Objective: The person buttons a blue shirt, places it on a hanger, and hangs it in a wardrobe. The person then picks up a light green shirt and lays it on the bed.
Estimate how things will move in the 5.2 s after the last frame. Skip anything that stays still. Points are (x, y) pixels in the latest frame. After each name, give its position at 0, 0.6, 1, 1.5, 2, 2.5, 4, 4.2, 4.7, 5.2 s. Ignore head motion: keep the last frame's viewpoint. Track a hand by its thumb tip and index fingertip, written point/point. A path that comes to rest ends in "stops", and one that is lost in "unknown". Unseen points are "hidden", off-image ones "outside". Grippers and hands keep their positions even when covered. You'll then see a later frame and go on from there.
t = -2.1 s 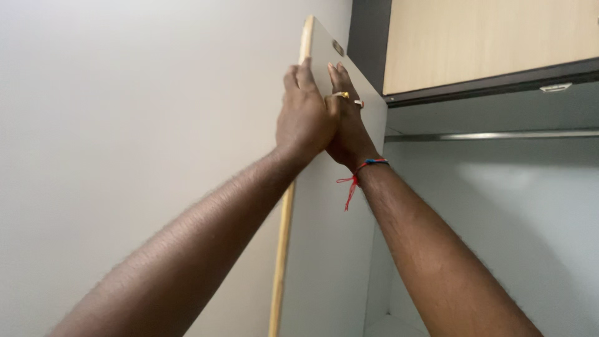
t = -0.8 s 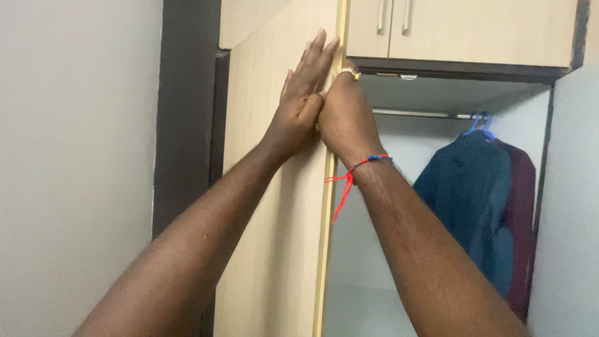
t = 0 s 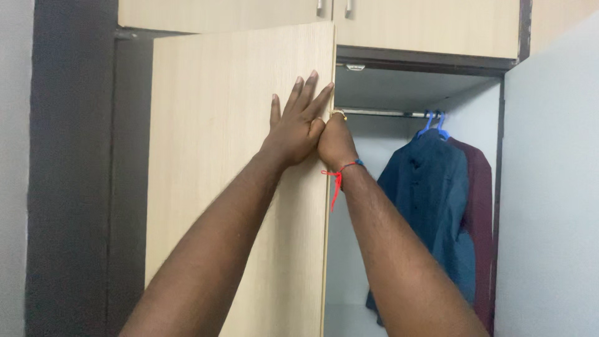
plain beige wardrobe door: (239, 206) (231, 202) (231, 209) (218, 218) (159, 184) stops
beige wardrobe door with black squares: (550, 201) (550, 201) (550, 201) (550, 201) (550, 201) (397, 257) (330, 215) (313, 213) (273, 204) (275, 199)
left hand: (319, 122)/(331, 86) (318, 123)/(328, 89) (323, 127)/(331, 96) (322, 143)/(321, 109) (373, 164)/(362, 126) (449, 176)/(439, 96) (375, 152)/(359, 82) (336, 155)/(322, 96) (277, 165)/(267, 124) (251, 169)/(248, 137)
right hand: (323, 121)/(326, 118) (323, 121)/(321, 120) (337, 119)/(315, 121) (327, 139)/(320, 143) (364, 162)/(374, 160) (452, 118)/(462, 114) (352, 98)/(341, 67) (324, 108)/(315, 85) (267, 137)/(267, 118) (251, 152)/(250, 135)

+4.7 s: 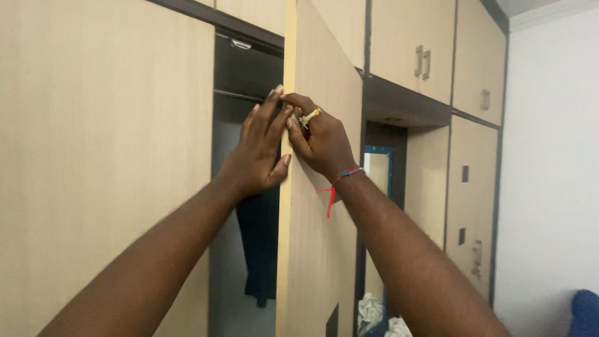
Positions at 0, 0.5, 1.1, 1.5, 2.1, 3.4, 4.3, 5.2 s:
beige wardrobe door with black squares: (320, 206) (286, 197) (283, 188) (286, 191) (285, 209) hidden hidden hidden
left hand: (289, 156)/(288, 104) (226, 159)/(224, 115) (203, 167)/(197, 131) (203, 170)/(196, 134) (229, 185)/(216, 147) outside unknown
right hand: (289, 121)/(288, 96) (229, 136)/(227, 112) (207, 162)/(208, 128) (208, 166)/(208, 131) (230, 180)/(223, 149) outside unknown

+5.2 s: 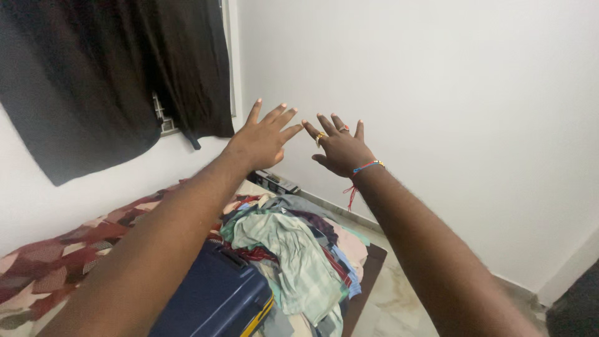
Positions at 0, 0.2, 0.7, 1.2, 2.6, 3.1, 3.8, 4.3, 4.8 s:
light green plaid shirt: (292, 260) (292, 260) (292, 260) (292, 260) (270, 235) (270, 214) (252, 219) (217, 236) (212, 242)
left hand: (279, 151)/(301, 123) (285, 134)/(303, 107) (286, 129)/(294, 109) (276, 134)/(280, 118) (244, 167)/(247, 178) (245, 146)/(243, 146) (235, 143)/(224, 146) (188, 162)/(168, 169) (187, 171)/(176, 177)
right hand: (314, 159)/(304, 122) (316, 140)/(306, 108) (315, 131)/(304, 108) (303, 132)/(294, 116) (256, 160)/(254, 162) (258, 149)/(254, 143) (259, 155)/(250, 150) (230, 142)/(227, 138) (228, 147)/(219, 141)

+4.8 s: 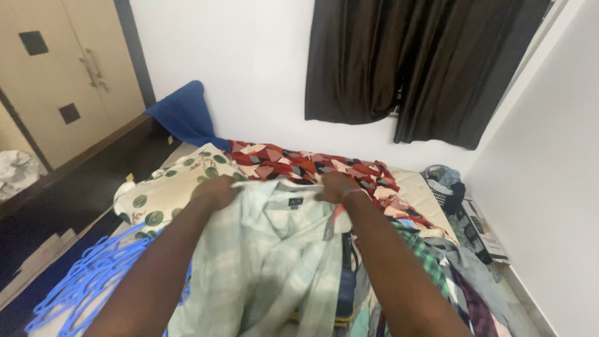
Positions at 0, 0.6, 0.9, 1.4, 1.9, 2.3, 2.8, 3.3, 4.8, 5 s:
light green plaid shirt: (262, 262) (258, 267) (257, 288) (271, 272) (278, 275) (280, 279) (283, 282) (280, 289) stops
left hand: (237, 193)/(231, 189) (229, 195)/(237, 185) (215, 225)/(235, 213) (213, 208)/(226, 207) (251, 278)/(243, 250) (235, 277)/(231, 247) (226, 267)/(207, 266) (185, 271)/(181, 273) (263, 302)/(273, 258) (265, 303)/(274, 258)
right hand: (313, 199)/(320, 183) (311, 230)/(327, 229) (324, 252)/(331, 246) (351, 207)/(356, 205) (288, 268)/(303, 250) (288, 260)/(309, 245) (290, 259)/(296, 242) (286, 262)/(295, 246) (446, 293)/(444, 276) (463, 274)/(462, 266)

